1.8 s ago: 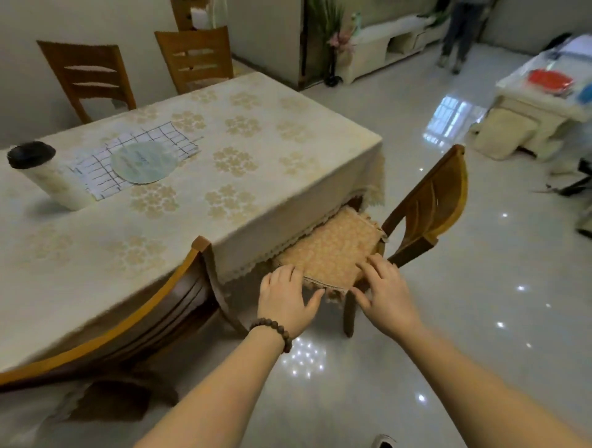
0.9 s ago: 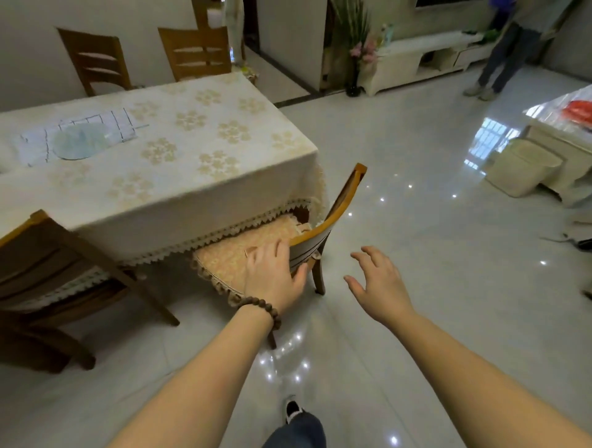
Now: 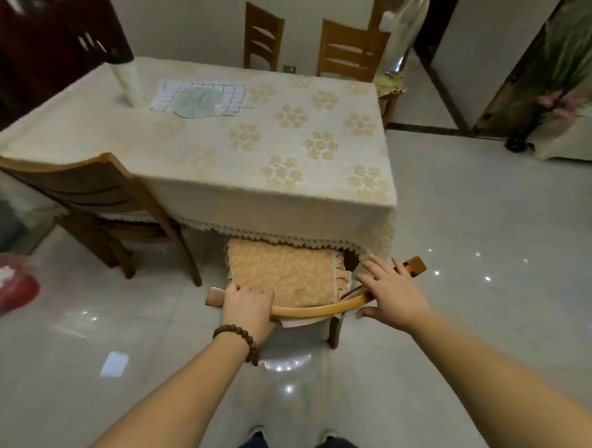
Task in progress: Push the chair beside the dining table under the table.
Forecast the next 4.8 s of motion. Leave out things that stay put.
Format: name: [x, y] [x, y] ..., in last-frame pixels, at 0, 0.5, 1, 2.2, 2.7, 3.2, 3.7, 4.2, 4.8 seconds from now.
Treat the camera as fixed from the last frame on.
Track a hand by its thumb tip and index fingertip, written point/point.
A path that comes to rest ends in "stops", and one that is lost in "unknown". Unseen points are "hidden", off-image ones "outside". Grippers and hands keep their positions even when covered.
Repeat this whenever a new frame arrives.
wooden chair with peach cushion: [301, 291] [298, 289] [271, 279] [265, 234] [261, 235] [265, 235] [281, 235] [276, 233] [272, 227]
left hand: [282, 313]/[271, 295] [269, 304]/[261, 301] [217, 263]/[210, 260] [220, 193]/[214, 190] [217, 194]/[217, 178] [239, 196]/[221, 193] [256, 194]/[239, 191] [254, 193]/[246, 171] [256, 184]/[245, 166]
right hand: [354, 313]/[352, 272] [359, 290]/[360, 285] [306, 285]/[316, 274] [302, 212]/[298, 204] [290, 210]/[286, 198] [271, 207]/[285, 201] [289, 200]/[302, 198] [288, 204]/[296, 195] [288, 185]/[301, 168]

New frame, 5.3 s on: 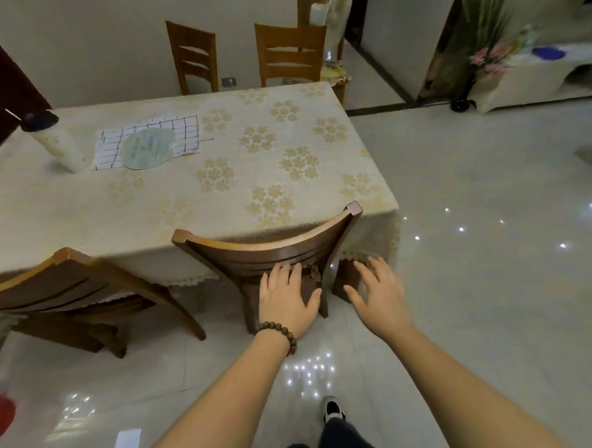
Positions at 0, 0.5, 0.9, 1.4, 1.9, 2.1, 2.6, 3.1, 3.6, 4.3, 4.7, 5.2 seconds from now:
left hand: [318, 284]/[297, 258] [403, 270]/[383, 241] [484, 220]/[459, 200] [487, 168]/[462, 157] [433, 102]/[413, 98] [422, 90]/[403, 86] [398, 50]/[383, 48] [365, 28]/[351, 29] [318, 11]/[306, 16] [303, 20]/[292, 25] [304, 32]/[300, 37] [306, 30]/[303, 35]
right hand: [347, 283]/[357, 259] [462, 295]/[473, 277] [542, 240]/[546, 224] [523, 175]/[517, 168] [462, 102]/[458, 99] [449, 86]/[444, 85] [418, 45]/[415, 40] [379, 32]/[374, 27] [326, 13]/[319, 9] [294, 27]/[281, 19] [290, 35]/[284, 35] [294, 36]/[290, 38]

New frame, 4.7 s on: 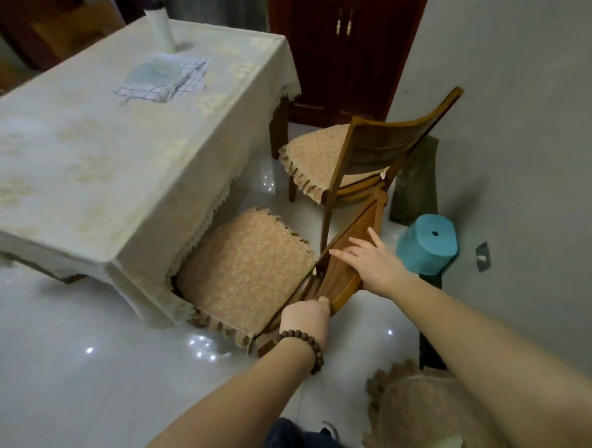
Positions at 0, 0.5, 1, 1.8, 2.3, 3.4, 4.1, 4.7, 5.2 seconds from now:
wooden chair with peach cushion: [282, 277] [272, 260] [243, 252] [257, 218] [251, 219] [258, 216] [233, 221] [226, 215] [211, 217]
left hand: [314, 305]/[319, 297] [286, 292]/[288, 286] [206, 271]/[217, 265] [249, 215]/[254, 209] [262, 204]/[259, 192] [287, 178]/[265, 200] [235, 189]/[212, 206] [221, 174]/[202, 195] [199, 173]/[177, 193]
right hand: [351, 280]/[333, 251] [326, 280]/[325, 266] [273, 277]/[272, 263] [304, 202]/[297, 191] [295, 181]/[283, 172] [297, 147]/[286, 140] [262, 157]/[262, 148] [240, 149]/[237, 138] [220, 150]/[220, 137]

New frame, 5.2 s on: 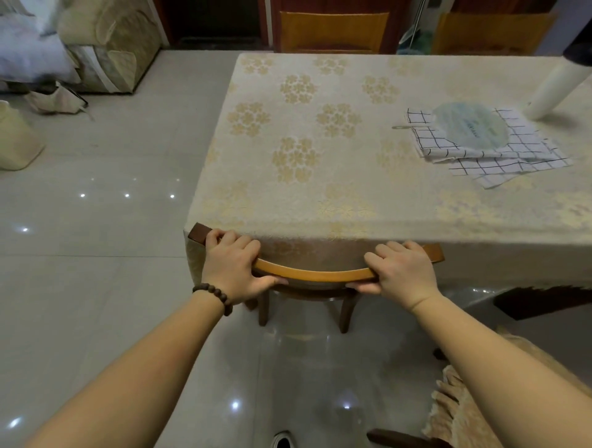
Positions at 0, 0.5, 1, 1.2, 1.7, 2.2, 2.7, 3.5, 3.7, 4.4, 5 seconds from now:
wooden chair with peach cushion: [490, 402] [490, 402] [490, 402] [490, 402] [490, 402] outside outside outside outside outside outside
left hand: [286, 276]/[252, 262] [296, 285]/[266, 264] [371, 305]/[358, 264] [470, 362]/[455, 302] outside outside outside outside outside outside outside
right hand: [349, 281]/[378, 266] [356, 289]/[382, 271] [417, 303]/[428, 268] [528, 354]/[545, 317] outside outside outside outside outside outside outside

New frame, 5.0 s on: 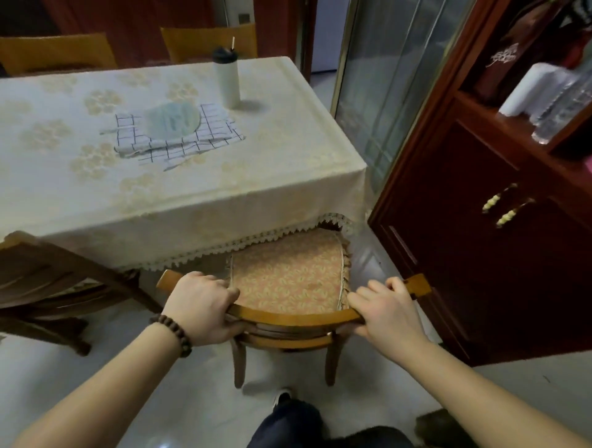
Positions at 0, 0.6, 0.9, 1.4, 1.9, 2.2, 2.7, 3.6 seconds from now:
wooden chair with peach cushion: [290, 297] [358, 312] [352, 323] [317, 294] [288, 261] [271, 249] [254, 225] [257, 220]
left hand: [253, 327]/[227, 311] [348, 368]/[313, 358] [359, 387]/[332, 392] [312, 321]/[278, 320] [268, 274]/[237, 271] [243, 248]/[214, 244] [225, 220]/[204, 215] [230, 217]/[211, 186]
right hand: [345, 328]/[355, 310] [413, 339]/[415, 319] [412, 319]/[412, 310] [368, 287]/[377, 268] [329, 257]/[335, 239] [303, 234]/[314, 217] [297, 211]/[297, 195] [285, 205]/[282, 180]

